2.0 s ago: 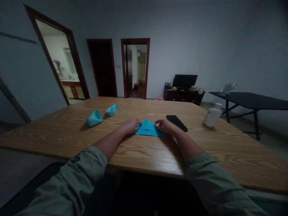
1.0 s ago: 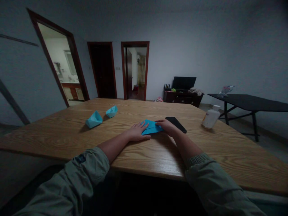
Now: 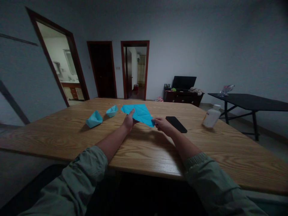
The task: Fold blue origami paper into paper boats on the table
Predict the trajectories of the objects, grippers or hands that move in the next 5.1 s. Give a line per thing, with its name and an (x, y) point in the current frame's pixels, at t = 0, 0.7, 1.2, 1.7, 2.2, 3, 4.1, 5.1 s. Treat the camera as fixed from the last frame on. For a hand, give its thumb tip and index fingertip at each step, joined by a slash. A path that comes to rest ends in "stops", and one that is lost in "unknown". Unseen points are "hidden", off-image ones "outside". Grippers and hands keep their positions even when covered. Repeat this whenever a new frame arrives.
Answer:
bright blue origami paper: (139, 114) (147, 127) (147, 128) (146, 126) stops
left hand: (135, 108)/(138, 109) (134, 134)/(138, 126) (135, 134)/(139, 127) (136, 130)/(138, 130) (133, 126)/(132, 121) (134, 126)/(133, 127) (134, 127)/(136, 124) (140, 127)/(140, 128)
right hand: (152, 120)/(153, 124) (159, 129)/(158, 128) (160, 129)/(158, 127) (154, 131)/(156, 131) (160, 128)/(158, 125) (161, 128)/(162, 127) (161, 129)/(159, 125) (147, 132)/(148, 121)

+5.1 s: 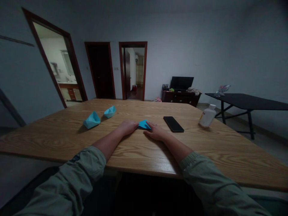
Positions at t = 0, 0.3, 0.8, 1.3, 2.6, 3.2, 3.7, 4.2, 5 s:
bright blue origami paper: (144, 125) (144, 126) (144, 122) (145, 126) (143, 130) (143, 131) (143, 133) (141, 118) (142, 118)
left hand: (138, 127)/(138, 128) (140, 126)/(140, 126) (142, 119)/(136, 107) (144, 128)/(147, 123) (139, 126)/(143, 122) (143, 131)/(143, 127) (143, 131)/(140, 123) (139, 116)/(138, 115) (140, 116)/(141, 115)
right hand: (145, 132)/(146, 121) (147, 128)/(146, 120) (151, 117)/(148, 113) (149, 126)/(147, 121) (149, 127)/(148, 123) (146, 130)/(145, 126) (144, 132)/(144, 128) (148, 120)/(153, 113) (145, 125)/(144, 126)

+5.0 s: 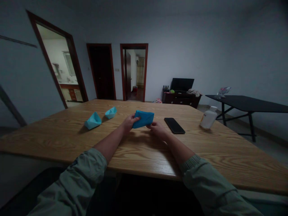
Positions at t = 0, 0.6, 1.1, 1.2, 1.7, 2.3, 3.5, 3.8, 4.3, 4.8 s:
bright blue origami paper: (144, 119) (148, 123) (141, 117) (141, 118) (145, 117) (145, 117) (145, 120) (144, 121) (144, 125) (144, 127)
left hand: (141, 118)/(142, 116) (146, 125)/(144, 121) (143, 119)/(141, 118) (143, 120)/(143, 118) (148, 123)/(147, 116) (146, 122)/(146, 114) (144, 121)/(141, 112) (144, 122)/(142, 117) (144, 126)/(144, 125) (146, 124)/(145, 123)
right hand: (146, 126)/(145, 127) (147, 125)/(145, 119) (147, 126)/(145, 115) (145, 128)/(144, 115) (145, 125)/(145, 113) (146, 124)/(144, 116) (151, 123)/(150, 112) (150, 121)/(147, 119) (147, 125)/(146, 126) (146, 124)/(145, 121)

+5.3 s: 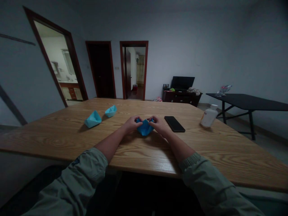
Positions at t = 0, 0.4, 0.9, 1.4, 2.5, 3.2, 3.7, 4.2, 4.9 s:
bright blue origami paper: (145, 128) (145, 129) (145, 129) (143, 129) (146, 118) (146, 119) (147, 118) (149, 123) (145, 119)
left hand: (142, 124)/(142, 123) (138, 126)/(139, 125) (139, 125)/(140, 125) (138, 125)/(139, 125) (143, 119)/(143, 116) (143, 120)/(143, 118) (142, 121)/(143, 116) (143, 124)/(144, 115) (143, 120)/(140, 115)
right hand: (149, 123)/(149, 121) (153, 126)/(151, 124) (152, 128)/(149, 125) (150, 131)/(149, 129) (151, 120)/(151, 120) (149, 123)/(148, 123) (149, 122)/(147, 122) unknown

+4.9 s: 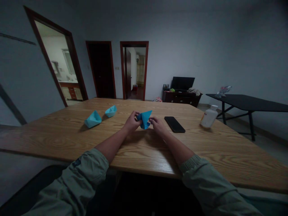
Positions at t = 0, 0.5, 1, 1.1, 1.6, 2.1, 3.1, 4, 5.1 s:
bright blue origami paper: (145, 119) (141, 115) (144, 115) (145, 116) (145, 115) (144, 115) (144, 114) (147, 112) (145, 114)

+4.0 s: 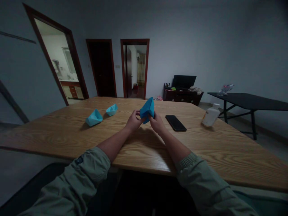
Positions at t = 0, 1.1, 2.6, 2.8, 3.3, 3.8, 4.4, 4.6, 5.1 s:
bright blue origami paper: (148, 110) (146, 113) (145, 110) (143, 110) (141, 114) (141, 113) (132, 124) (132, 124) (134, 125)
left hand: (145, 118)/(141, 113) (143, 119)/(143, 113) (143, 115)/(143, 109) (142, 115)/(141, 109) (141, 113)/(139, 108) (142, 115)/(139, 109) (123, 123)/(126, 112) (117, 123)/(122, 115) (126, 128)/(129, 122)
right hand: (148, 115)/(147, 114) (146, 118)/(144, 118) (149, 116)/(148, 106) (146, 118)/(150, 105) (143, 122)/(146, 109) (145, 119)/(147, 109) (149, 121)/(149, 116) (155, 119)/(154, 116) (151, 124)/(150, 118)

